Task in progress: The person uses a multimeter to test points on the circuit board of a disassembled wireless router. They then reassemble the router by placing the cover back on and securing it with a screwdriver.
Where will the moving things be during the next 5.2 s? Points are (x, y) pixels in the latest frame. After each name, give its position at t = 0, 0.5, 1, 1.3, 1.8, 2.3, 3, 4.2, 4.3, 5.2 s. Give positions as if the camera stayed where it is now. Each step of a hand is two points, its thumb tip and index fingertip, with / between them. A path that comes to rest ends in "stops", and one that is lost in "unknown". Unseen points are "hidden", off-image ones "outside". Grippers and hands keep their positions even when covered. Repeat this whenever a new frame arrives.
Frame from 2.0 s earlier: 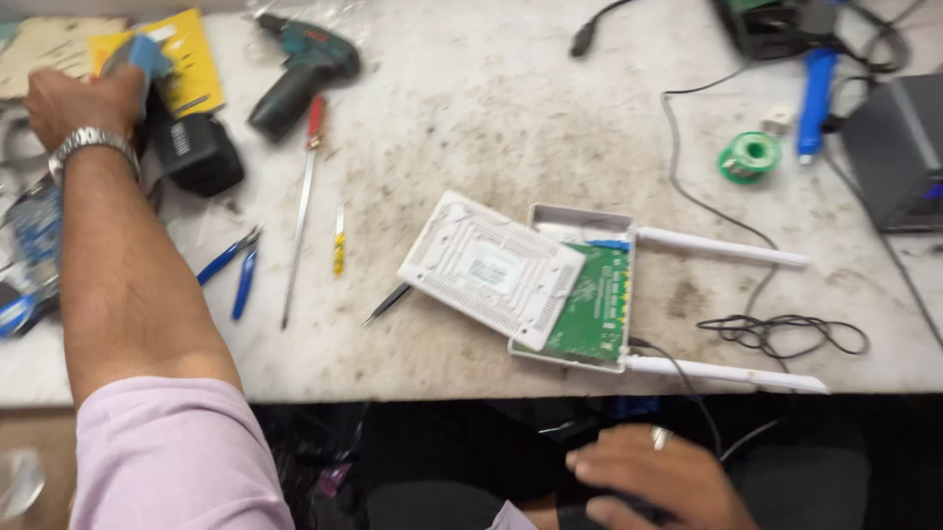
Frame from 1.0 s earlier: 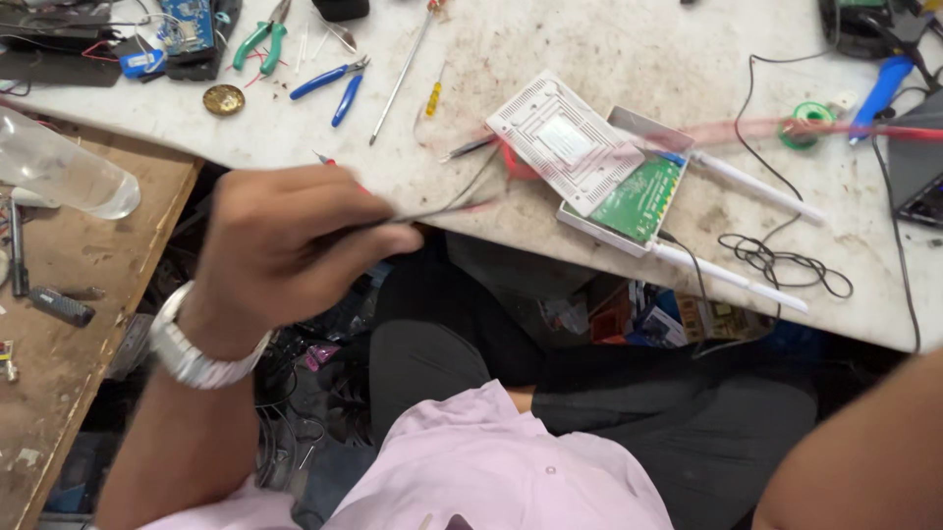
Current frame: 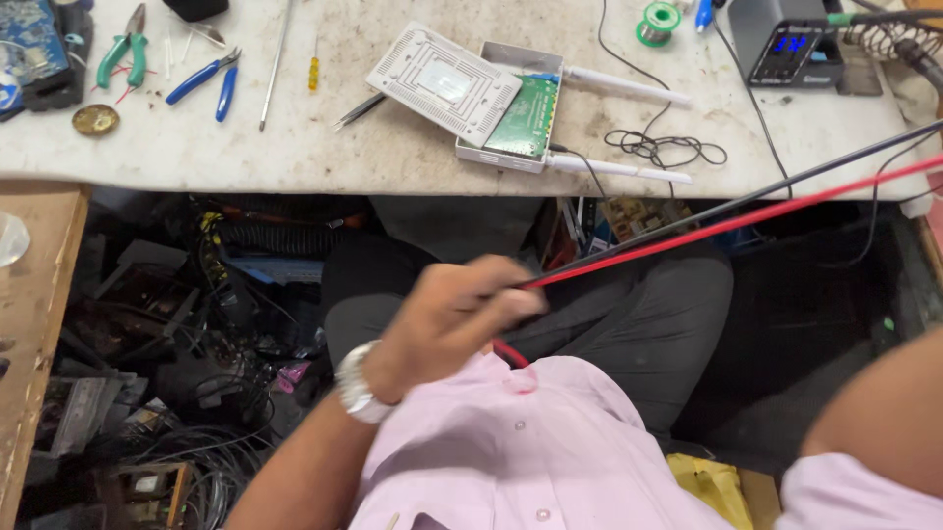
blue digital multimeter: hidden hidden hidden (733, 63) (714, 59) (716, 67) (705, 69) stops
red test probe with lead: (508, 353) (305, 372) (275, 288) (337, 311) (413, 314) (468, 295) (560, 213) (472, 138) stops
black test probe with lead: (494, 302) (335, 407) (291, 276) (325, 322) (406, 306) (478, 285) (536, 258) (589, 92) (602, 72) (594, 36)
left hand: (526, 300)/(531, 306) (308, 288)/(307, 284) (184, 226)/(253, 256) (356, 265)/(380, 276) (450, 282)/(454, 288) (458, 255)/(470, 263) (583, 279)/(571, 230) (497, 136)/(499, 121) stops

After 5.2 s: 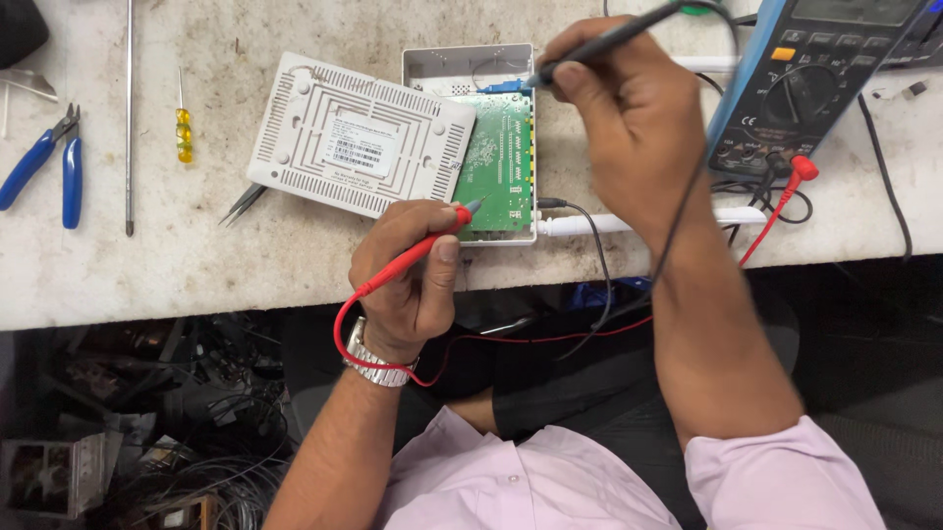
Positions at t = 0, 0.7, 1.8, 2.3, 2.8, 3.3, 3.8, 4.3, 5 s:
red test probe with lead: (417, 252) (424, 250) (425, 257) (425, 257) (424, 253) (447, 255) stops
black test probe with lead: (601, 44) (597, 42) (578, 64) (593, 52) (574, 60) stops
left hand: (450, 232)/(442, 213) (455, 230)/(446, 211) (457, 236)/(448, 215) (458, 234)/(449, 217) (456, 236)/(448, 214) (481, 236)/(481, 222) (484, 236)/(488, 222) stops
right hand: (557, 66)/(559, 63) (556, 64)/(557, 70) (544, 86)/(537, 74) (555, 69)/(551, 71) (538, 76)/(541, 74) (545, 78)/(543, 72) stops

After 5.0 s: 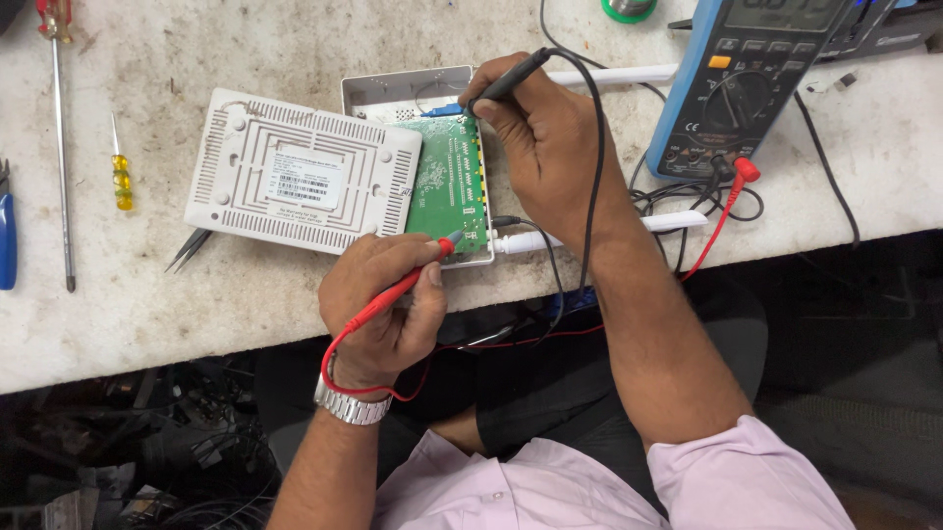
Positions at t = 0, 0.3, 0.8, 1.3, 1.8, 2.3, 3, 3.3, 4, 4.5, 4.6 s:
black test probe with lead: (507, 79) (506, 82) (522, 114) (491, 144) (472, 146) (469, 149) (467, 150) (467, 149) (515, 192) (559, 175) (561, 173)
right hand: (474, 102)/(476, 87) (474, 108)/(472, 90) (495, 162)/(493, 164) (463, 191)/(472, 175) (458, 197)/(464, 182) (456, 204)/(462, 189) (459, 199)/(468, 185) (460, 200)/(469, 186) (487, 227)/(490, 193) (509, 213)/(519, 193) (510, 210)/(520, 189)

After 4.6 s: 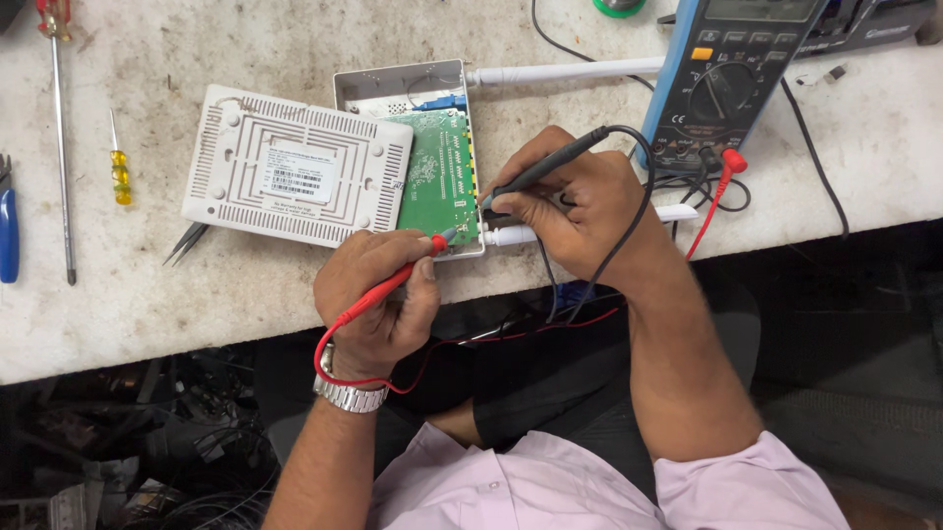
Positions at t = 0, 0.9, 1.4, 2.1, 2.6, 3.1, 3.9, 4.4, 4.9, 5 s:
red test probe with lead: (390, 284) (389, 284) (391, 284) (385, 286) (386, 278) (385, 276) (340, 288) (371, 287) stops
left hand: (427, 254)/(423, 242) (425, 257)/(423, 245) (424, 257)/(424, 245) (419, 256)/(416, 245) (419, 248)/(415, 236) (417, 249)/(417, 235) (379, 260)/(377, 246) (405, 264)/(404, 253) stops

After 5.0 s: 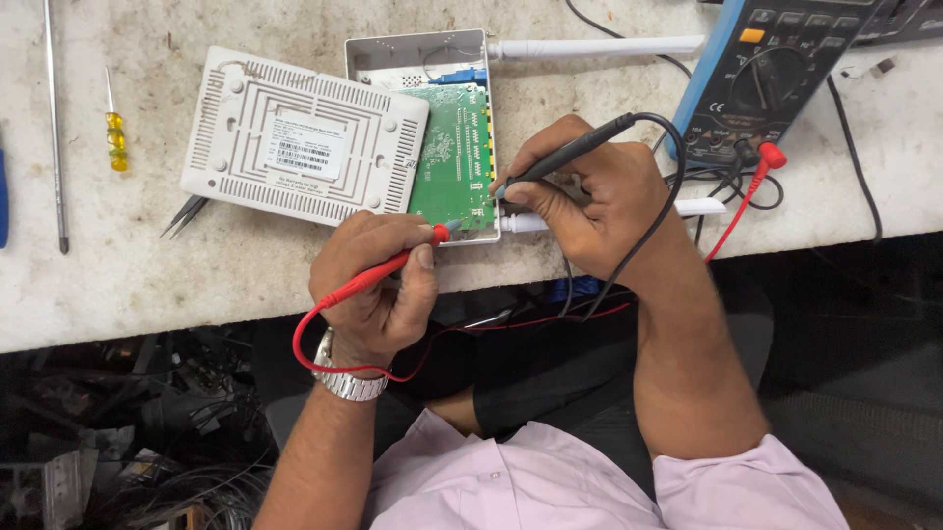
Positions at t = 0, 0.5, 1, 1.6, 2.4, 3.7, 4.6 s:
red test probe with lead: (385, 269) (381, 269) (384, 267) (382, 265) (338, 254) (386, 381) (916, 465)
black test probe with lead: (567, 152) (567, 152) (564, 154) (564, 155) (566, 154) (404, 343) outside
left hand: (422, 240)/(421, 232) (423, 240)/(420, 233) (420, 239)/(418, 231) (422, 237)/(422, 230) (380, 236)/(366, 217) (407, 381)/(361, 315) (525, 515)/(541, 455)
right hand: (514, 188)/(520, 170) (513, 190)/(519, 172) (510, 191)/(519, 173) (511, 192)/(516, 174) (511, 195)/(518, 174) (422, 390)/(392, 349) (813, 441)/(807, 407)

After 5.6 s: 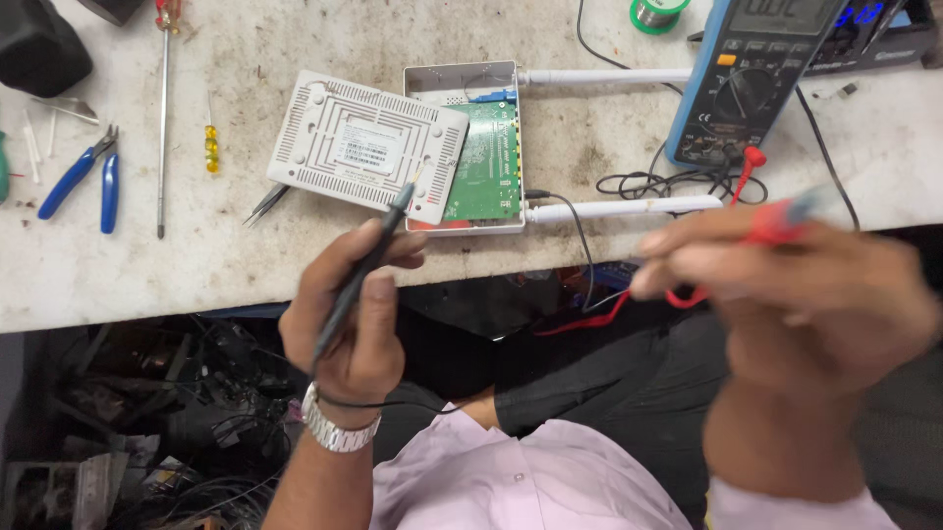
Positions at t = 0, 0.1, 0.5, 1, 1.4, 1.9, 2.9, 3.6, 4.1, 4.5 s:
red test probe with lead: (766, 233) (831, 142) (612, 206) (536, 271) (510, 289) (413, 242) (417, 225) (418, 224) (427, 235) (430, 229)
black test probe with lead: (361, 280) (383, 257) (424, 246) (468, 301) (523, 315) (636, 139) (619, 192) (583, 233) stops
left hand: (378, 271)/(361, 226) (407, 249)/(393, 205) (451, 230)/(442, 193) (501, 299)/(504, 240) (525, 257)/(519, 206) (456, 204)/(444, 174) (451, 198)/(452, 179) (452, 198)/(451, 179) (462, 219)/(469, 207) (466, 213)/(468, 199)
right hand: (705, 262)/(728, 210) (710, 187)/(765, 99) (572, 183)/(577, 140) (495, 270)/(493, 211) (503, 289)/(496, 240) (618, 155)/(602, 140) (591, 199)/(606, 179) (529, 223)/(544, 202) (520, 224)/(539, 207) (520, 222)/(544, 207)

